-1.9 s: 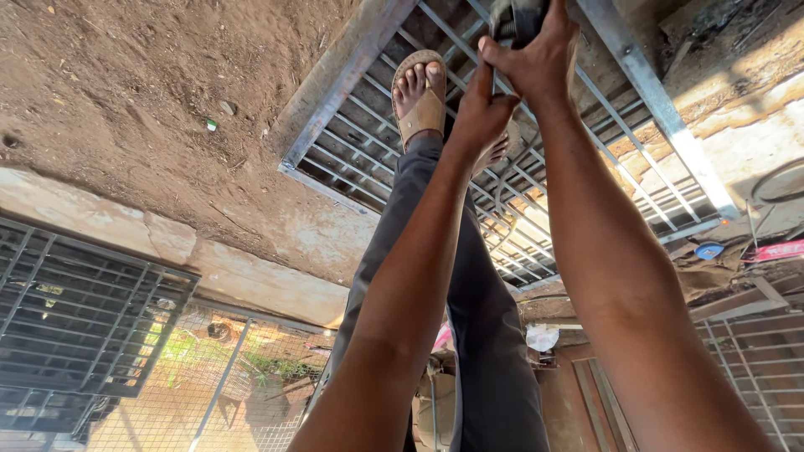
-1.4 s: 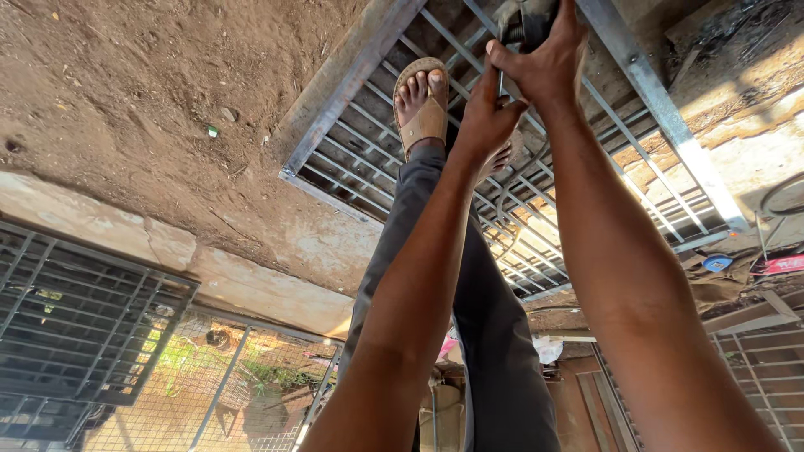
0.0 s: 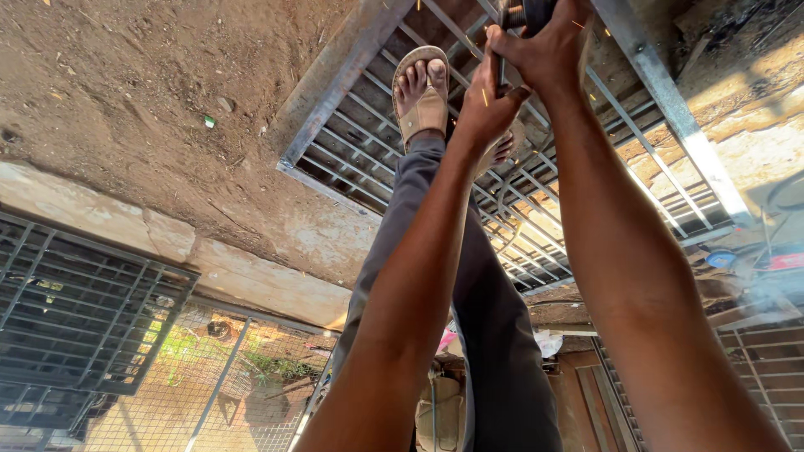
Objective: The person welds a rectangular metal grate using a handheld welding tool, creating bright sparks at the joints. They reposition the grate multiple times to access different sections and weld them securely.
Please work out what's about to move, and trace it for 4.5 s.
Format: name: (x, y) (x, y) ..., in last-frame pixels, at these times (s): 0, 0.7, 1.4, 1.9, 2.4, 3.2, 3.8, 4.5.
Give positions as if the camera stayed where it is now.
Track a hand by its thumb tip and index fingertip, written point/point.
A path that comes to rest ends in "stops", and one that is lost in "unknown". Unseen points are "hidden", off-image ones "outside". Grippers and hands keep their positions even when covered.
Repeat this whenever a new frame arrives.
left hand: (526, 90)/(497, 33) (525, 90)/(494, 36) (528, 89)/(500, 33) (526, 88)/(495, 31) (528, 87)/(494, 29) (530, 86)/(499, 29) (531, 84)/(500, 21) (531, 83)/(500, 17)

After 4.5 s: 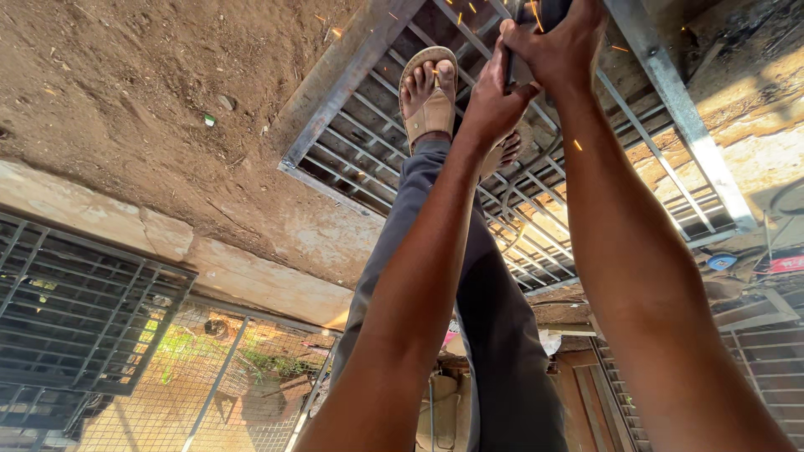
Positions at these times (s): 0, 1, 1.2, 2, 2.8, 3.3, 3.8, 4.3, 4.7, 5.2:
handheld welding electrode holder: (535, 18) (535, 18) (532, 18) (531, 19) outside outside stops

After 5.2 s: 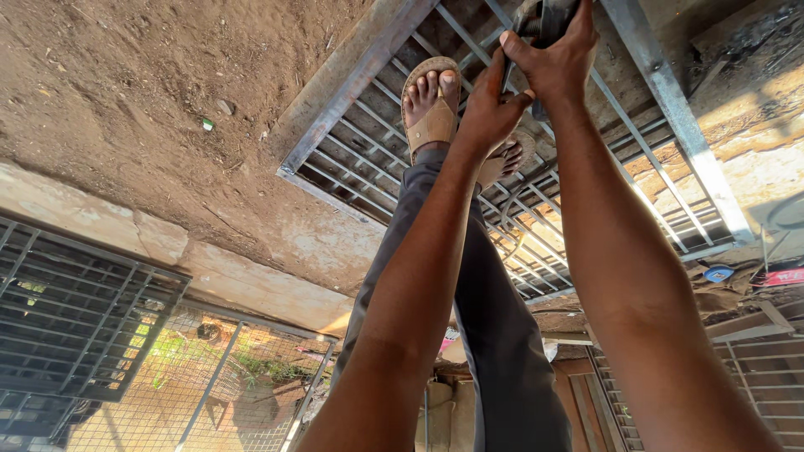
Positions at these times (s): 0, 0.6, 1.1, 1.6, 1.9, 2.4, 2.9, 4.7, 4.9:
handheld welding electrode holder: (545, 23) (542, 26) (545, 28) (548, 50) (525, 104) (509, 343) outside (466, 277) (466, 277)
rectangular metal grate: (515, 131) (515, 131) (515, 131) (515, 131) (515, 131) (515, 131) (515, 131) (365, 122) (422, 151)
left hand: (530, 95)/(497, 41) (526, 100)/(492, 45) (529, 99)/(493, 48) (525, 122)/(500, 62) (490, 168)/(486, 122) (340, 250)/(334, 218) (254, 332)/(248, 306) (386, 219)/(414, 203) (379, 228)/(403, 207)
right hand: (508, 38)/outside (510, 40)/outside (510, 43)/(554, 7) (503, 69)/(564, 17) (502, 137)/(544, 106) (510, 368)/(523, 362) outside (462, 255)/(461, 254) (457, 267)/(463, 260)

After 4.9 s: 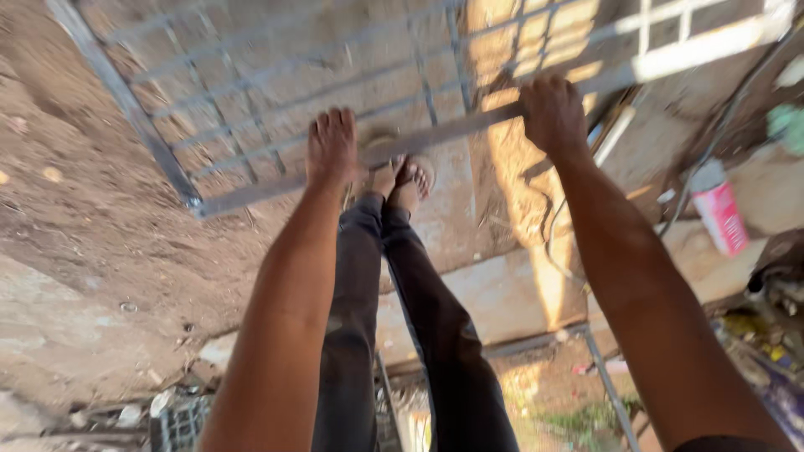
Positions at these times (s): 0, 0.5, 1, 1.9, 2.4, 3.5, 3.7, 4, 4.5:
rectangular metal grate: (402, 50) (449, 3) outside outside outside outside outside outside outside
left hand: (358, 162)/(344, 112) (351, 198)/(337, 127) (210, 113)/outside outside outside outside outside outside (339, 20)/(325, 24)
right hand: (531, 113)/(527, 94) (546, 153)/(551, 131) outside outside outside outside outside outside outside

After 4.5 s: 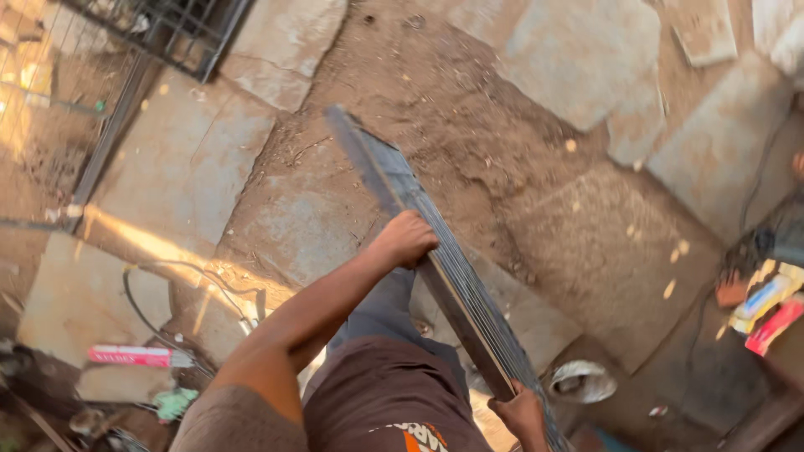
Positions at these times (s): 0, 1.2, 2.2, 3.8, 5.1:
rectangular metal grate: (452, 282) (380, 207) (338, 164) hidden (284, 129)
left hand: (414, 256)/(418, 250) (376, 291)/(354, 288) (326, 250)/(308, 245) (451, 363)/(444, 358) (431, 290)/(435, 290)
right hand: (490, 401)/(504, 384) (445, 178)/(436, 168) (399, 134)/(388, 128) unknown

